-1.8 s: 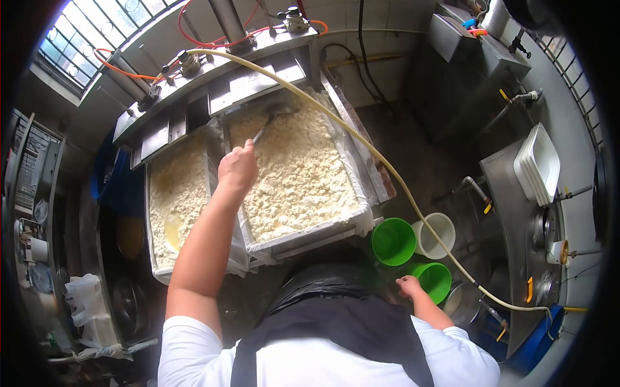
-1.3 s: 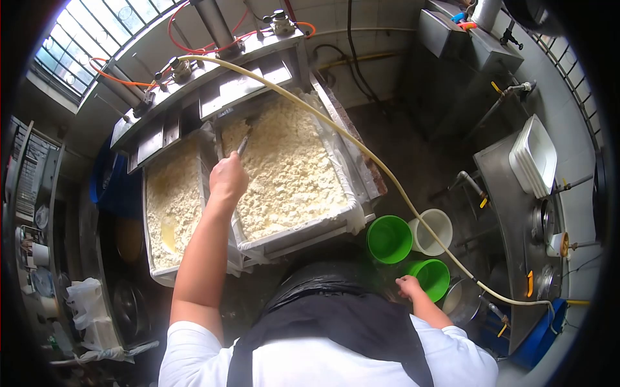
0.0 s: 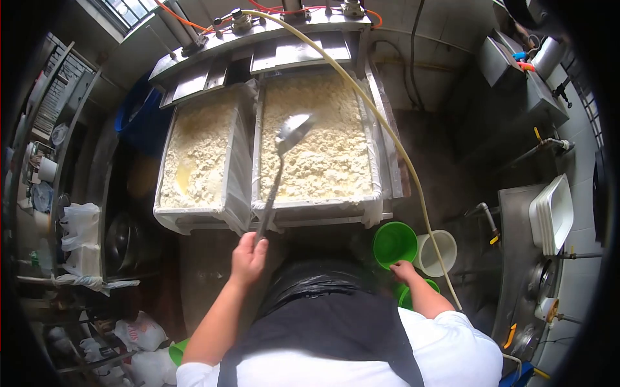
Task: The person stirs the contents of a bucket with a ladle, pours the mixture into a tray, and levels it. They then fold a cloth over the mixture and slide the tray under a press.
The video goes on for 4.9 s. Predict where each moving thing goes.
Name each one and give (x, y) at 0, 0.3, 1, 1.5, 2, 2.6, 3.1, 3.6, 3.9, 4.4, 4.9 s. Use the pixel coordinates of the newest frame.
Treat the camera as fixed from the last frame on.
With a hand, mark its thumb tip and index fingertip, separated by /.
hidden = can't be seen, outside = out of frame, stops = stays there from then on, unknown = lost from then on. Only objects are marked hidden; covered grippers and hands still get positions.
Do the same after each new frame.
long steel ladle: (281, 164) (288, 166) (174, 133) (162, 139) (170, 158) (188, 128) (174, 129) (154, 153) (147, 177) (134, 203) (158, 189)
left hand: (265, 238)/(262, 234) (265, 219)/(263, 226) (159, 154)/(166, 142) (155, 170)/(157, 160) (163, 179)/(162, 184) (184, 144)/(185, 137) (161, 152)/(166, 140) (146, 180)/(147, 172) (137, 208)/(138, 199) (120, 237)/(121, 227) (141, 218)/(141, 206)
right hand: (390, 264)/(392, 265) (384, 269)/(387, 270) (322, 289)/(330, 289) (328, 290)/(334, 290) (338, 282)/(342, 282) (340, 279)/(345, 279) (334, 283)/(339, 283) (324, 285)/(328, 288) (336, 285)/(339, 279) (326, 275)/(323, 265) (331, 276)/(328, 264)

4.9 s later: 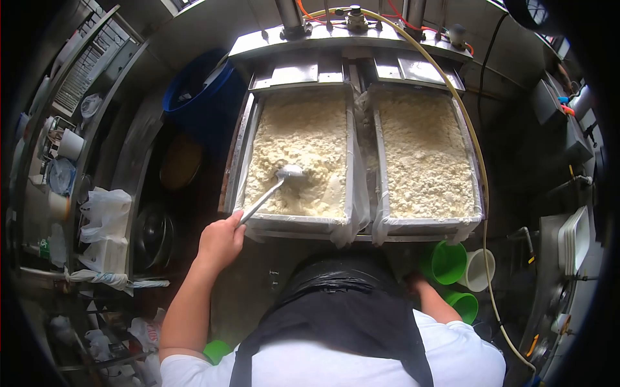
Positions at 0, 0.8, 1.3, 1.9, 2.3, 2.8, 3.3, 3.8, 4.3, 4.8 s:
long steel ladle: (271, 191) (264, 160) (248, 199) (288, 188) (291, 122) (304, 166) (285, 195) (290, 211) (286, 127) (273, 180)
left hand: (242, 226)/(240, 210) (245, 192)/(243, 181) (229, 246)/(224, 231) (252, 219)/(253, 203) (263, 152)/(263, 139) (265, 187)/(272, 175) (244, 232)/(247, 216) (246, 235)/(248, 220) (261, 160)/(260, 147) (241, 217)/(240, 202)
right hand: (407, 287)/(403, 276) (406, 291)/(406, 290) (407, 282)/(403, 274) (404, 293)/(405, 293) (395, 292)/(395, 298) (395, 299)/(397, 301) (398, 284)/(399, 287) (395, 283)/(397, 288) (400, 288)/(400, 292) (398, 288)/(398, 294)

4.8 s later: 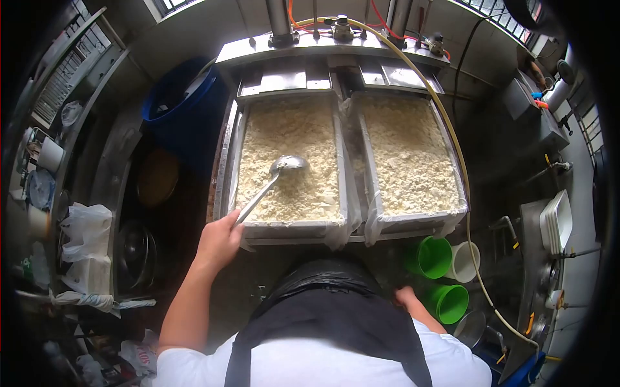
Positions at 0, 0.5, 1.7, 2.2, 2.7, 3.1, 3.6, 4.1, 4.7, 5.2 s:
long steel ladle: (267, 186) (250, 185) (435, 193) stops
white cheesecloth: (347, 174) (347, 174) (347, 174) (350, 177) (329, 146) (327, 172) (310, 167) (300, 183) (230, 169) (283, 171)
left hand: (242, 224)/(239, 209) (242, 245)/(251, 249) (211, 212)/(209, 211) (238, 227)/(240, 227) (317, 185)/(337, 194) (311, 211)/(310, 209) (282, 195)/(283, 193) (225, 258)/(227, 255) (211, 223)/(212, 220) (270, 251)/(276, 247)
right hand: (392, 285)/(393, 291) (387, 272)/(389, 273) (430, 225)/(437, 222) (355, 218)/(361, 217) (346, 179)/(344, 183) (346, 136)/(343, 140) (299, 87)/(300, 79) (238, 101)/(240, 95) (235, 107)/(235, 105) (324, 129)/(326, 125)

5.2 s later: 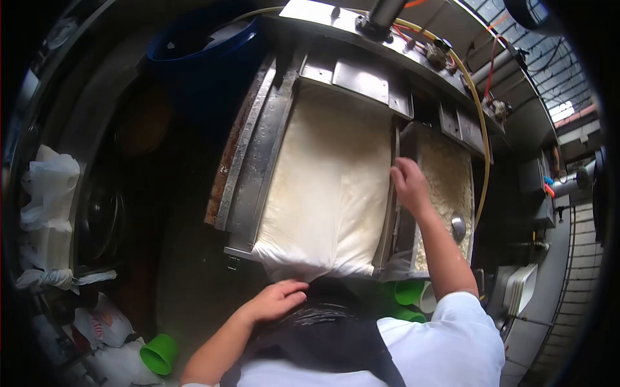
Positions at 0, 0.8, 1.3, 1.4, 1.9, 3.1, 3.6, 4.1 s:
steel tray of curds: (329, 184) (329, 184) (334, 181) (334, 184) (334, 187) (341, 178) (340, 186) (332, 185)
white cheesecloth: (327, 193) (343, 206) (332, 190) (332, 190) (332, 190) (333, 184) (330, 189) (330, 189)
left hand: (301, 293)/(302, 283) (287, 187)/(297, 198) (277, 184)/(262, 186) (276, 190)/(261, 194) (283, 133)/(273, 134) (320, 136)/(314, 116) (283, 140)/(272, 153) (282, 136)/(273, 153)
right hand: (395, 166)/(397, 161) (420, 229)/(402, 223) (386, 214)/(388, 218) (386, 220)/(388, 223) (393, 140)/(404, 132) (395, 158)/(404, 146) (397, 200)/(394, 201) (403, 110)/(388, 116)

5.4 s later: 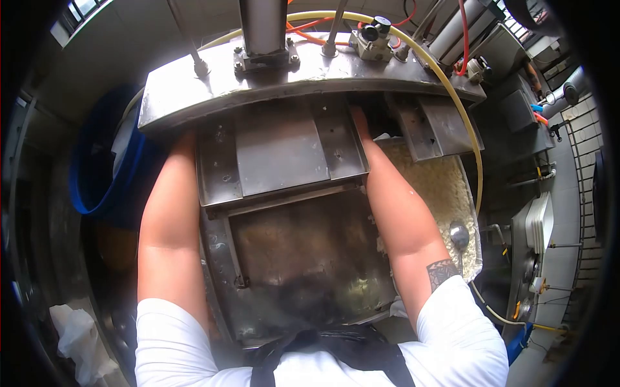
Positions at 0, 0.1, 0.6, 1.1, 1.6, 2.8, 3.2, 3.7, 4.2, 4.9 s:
long steel ladle: (460, 256) (460, 256) hidden hidden hidden (463, 265) (457, 288) (286, 344) (249, 317) (244, 301)
black-knobbed valve lever: (374, 30) (374, 30) (380, 29) (393, 39) (391, 30) (407, 37) stops
left hand: (207, 106)/(216, 111) (207, 105)/(215, 110) (231, 206)/(237, 205) (253, 209)/(263, 204) (279, 258)/(282, 255) (361, 378)/(351, 371) (366, 386)/(360, 378) (303, 367)/(302, 369) (271, 337)/(271, 335) (337, 310)/(326, 306)
right hand: (333, 109)/(334, 111) (332, 108)/(332, 110) (364, 26)/(391, 23) (397, 38)/(395, 37) (388, 33)/(388, 29) (459, 302)/(468, 289) (446, 339)/(450, 319) (394, 367)/(394, 356) (433, 341)/(435, 336) (478, 265)/(477, 259)

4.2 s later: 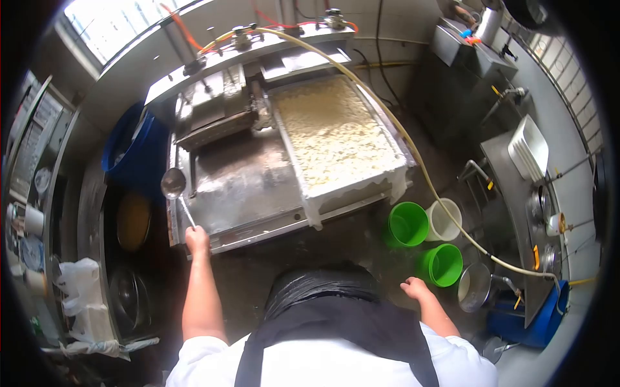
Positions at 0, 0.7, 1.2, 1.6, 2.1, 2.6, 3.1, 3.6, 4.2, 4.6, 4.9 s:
white cheesecloth: (382, 124) (382, 124) (382, 127) (394, 135) (391, 108) (377, 132) (376, 133) (345, 127) (290, 161) (278, 138) (328, 133)
left hand: (197, 225)/(200, 228) (245, 203)/(239, 201) (297, 189)/(302, 195) (293, 183)/(282, 183) (399, 135)/(398, 137) (376, 177)/(374, 179) (388, 146)/(383, 147) (356, 185)/(352, 191) (300, 198)/(302, 208) (296, 175)/(294, 175) (353, 169)/(348, 161)
right hand: (400, 282)/(406, 279) (410, 167)/(410, 164) (394, 158)/(393, 160) (407, 143)/(408, 146) (406, 120)/(403, 121) (374, 93)/(377, 95) (354, 78)/(355, 77) (303, 86)/(301, 81) (262, 125)/(262, 123) (266, 92)/(265, 88) (326, 82)/(325, 77)

